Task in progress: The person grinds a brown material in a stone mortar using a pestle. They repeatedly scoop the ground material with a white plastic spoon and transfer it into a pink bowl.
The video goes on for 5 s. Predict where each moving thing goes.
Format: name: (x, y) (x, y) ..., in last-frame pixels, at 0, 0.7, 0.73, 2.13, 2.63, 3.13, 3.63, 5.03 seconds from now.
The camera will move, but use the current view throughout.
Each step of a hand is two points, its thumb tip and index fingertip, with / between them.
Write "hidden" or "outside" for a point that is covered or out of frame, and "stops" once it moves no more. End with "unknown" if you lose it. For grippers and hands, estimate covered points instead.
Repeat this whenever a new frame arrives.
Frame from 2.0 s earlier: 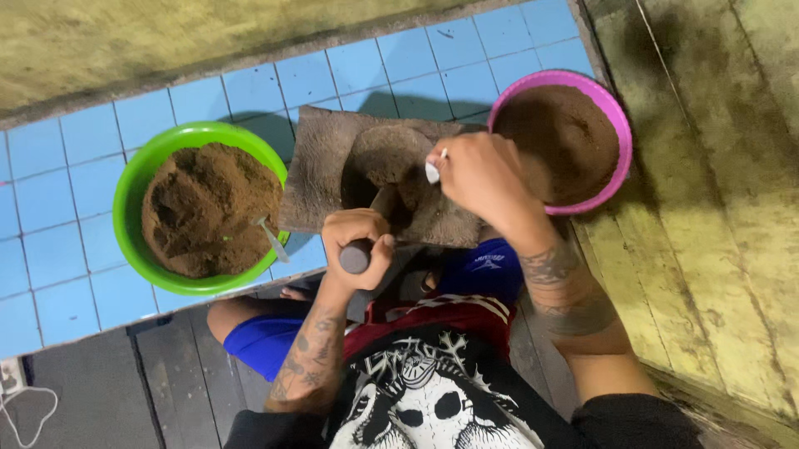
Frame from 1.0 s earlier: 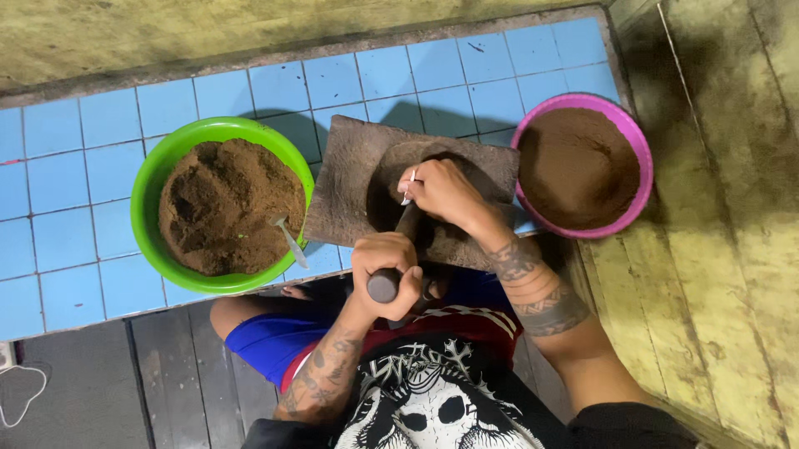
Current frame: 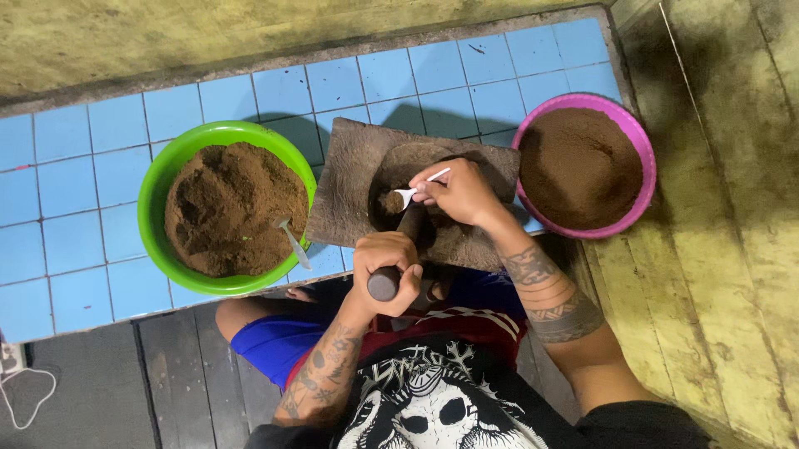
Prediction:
white plastic spoon: (416, 190) (485, 187) (485, 190) (670, 176) (660, 168) (589, 202) (481, 187) (449, 208)
long dark pestle: (401, 239) (372, 228) (369, 228) (366, 213) (366, 213) (366, 213) (371, 213) (386, 229)
left hand: (421, 261)/(400, 286) (351, 212)/(349, 227) (352, 210)/(348, 222) (597, 98)/(598, 100) (594, 97)/(572, 101) (357, 252)/(363, 256) (338, 217)/(321, 204) (399, 219)/(380, 260)
right hand: (421, 186)/(412, 186) (493, 184)/(485, 176) (494, 186)/(486, 178) (686, 185)/(682, 174) (649, 181)/(651, 169) (610, 209)/(595, 203) (486, 177)/(480, 183) (443, 206)/(440, 212)

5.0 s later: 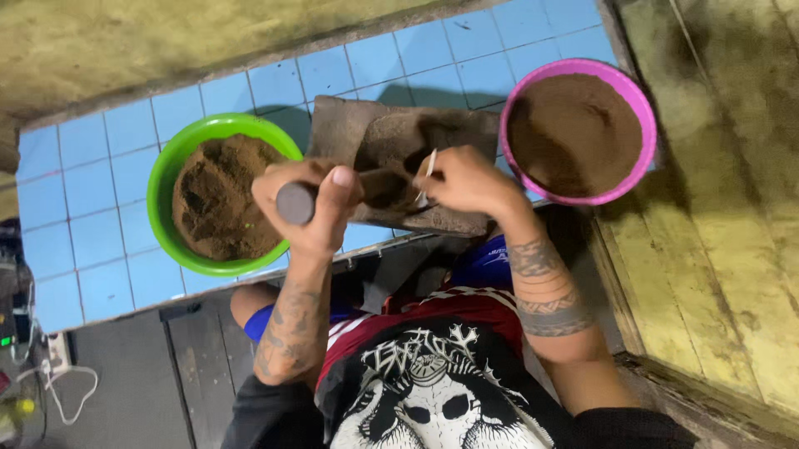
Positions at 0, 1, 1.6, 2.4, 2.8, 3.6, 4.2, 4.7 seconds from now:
white plastic spoon: (427, 178) (417, 162) (390, 170) (410, 158) (411, 166) (403, 148) (431, 153) (416, 154)
long dark pestle: (352, 192) (367, 203) (397, 200) (372, 200) (384, 205) (379, 204) (376, 207) (370, 212)
left hand: (348, 171)/(339, 215) (384, 192)/(362, 226) (422, 224)/(406, 233) (383, 198)/(379, 224) (400, 208)/(390, 236) (395, 209)/(386, 233) (380, 206)/(371, 230) (377, 216)/(370, 236)
right hand: (419, 176)/(420, 183) (426, 163)/(416, 162) (395, 156)/(392, 158) (413, 145)/(411, 147) (418, 161)/(411, 169) (419, 155)/(406, 159) (432, 154)/(432, 157) (415, 142)/(414, 150)

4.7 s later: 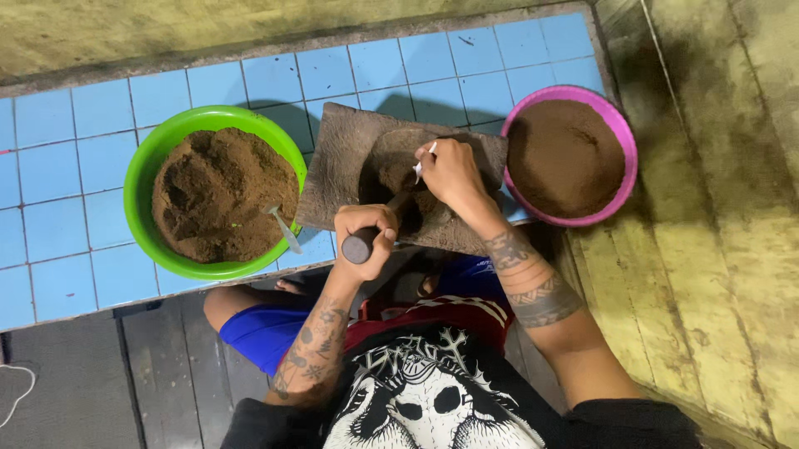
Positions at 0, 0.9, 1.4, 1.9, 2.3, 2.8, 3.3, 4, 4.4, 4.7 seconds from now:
white plastic spoon: (423, 162) (457, 159) (493, 165) (631, 165) (633, 164) (609, 177) (604, 178) (607, 173) (585, 153) (596, 139)
long dark pestle: (381, 220) (373, 216) (348, 209) (351, 207) (362, 199) (435, 153) (461, 152) stops
left hand: (396, 227)/(385, 246) (373, 197)/(378, 221) (337, 177)/(332, 192) (341, 187)/(334, 200) (365, 170)/(355, 192) (485, 122)/(469, 132) (512, 127)/(492, 103) (545, 165)/(547, 137) (550, 157)/(552, 134) (548, 158)/(550, 134)
right hand: (424, 150)/(420, 157) (478, 150)/(466, 149) (523, 164)/(508, 158) (647, 172)/(638, 163) (647, 174)/(643, 165) (630, 184)/(624, 177) (615, 193)/(617, 184) (623, 186)/(617, 174) (614, 164)/(597, 154) (618, 157)/(607, 146)

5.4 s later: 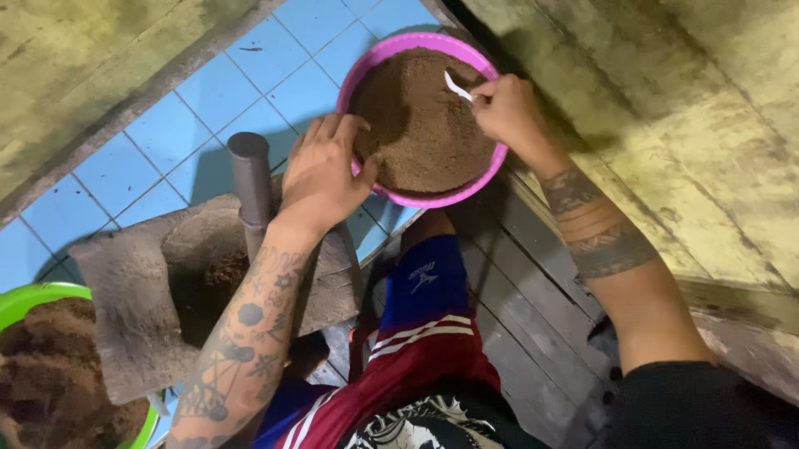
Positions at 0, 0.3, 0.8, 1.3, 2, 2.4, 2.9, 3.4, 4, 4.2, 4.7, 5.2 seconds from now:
white plastic spoon: (466, 94) (418, 98) (416, 152) (453, 142) (443, 126) (464, 142) (458, 149) (454, 124) (494, 92) (477, 106) (408, 92) (382, 121)
right hand: (476, 105)/(469, 99) (433, 114)/(427, 113) (444, 150)/(439, 160) (483, 152)/(477, 148) (470, 135)/(459, 133) (489, 134)/(482, 136) (485, 145)/(473, 139) (486, 123)/(470, 125) (505, 110)/(496, 105) (482, 133)/(473, 131) (410, 110)/(408, 115) (393, 140)/(390, 152)

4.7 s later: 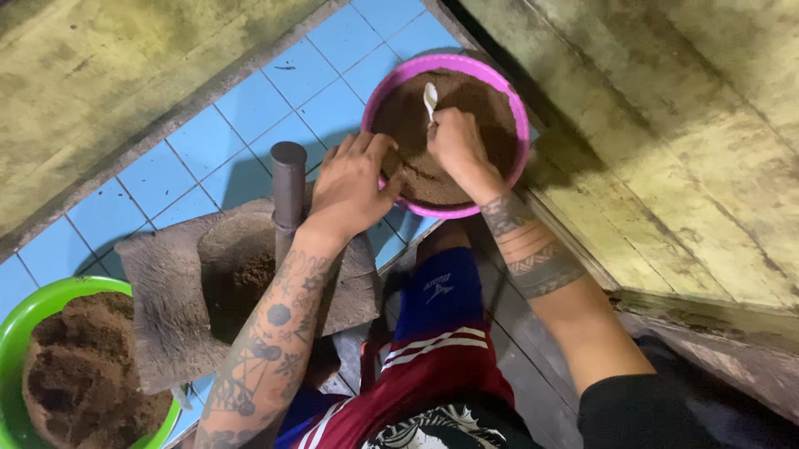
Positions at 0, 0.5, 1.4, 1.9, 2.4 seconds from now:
white plastic spoon: (431, 109) (407, 134) (446, 189) (487, 125) (445, 157)
left hand: (399, 182)/(394, 151) (384, 175)/(390, 135) (383, 179)/(392, 146) (388, 172)/(393, 146) (389, 170)/(393, 148)
right hand: (432, 125)/(430, 130) (417, 152)/(413, 164) (471, 194)/(463, 191) (501, 147)/(491, 136) (470, 156)/(459, 156)

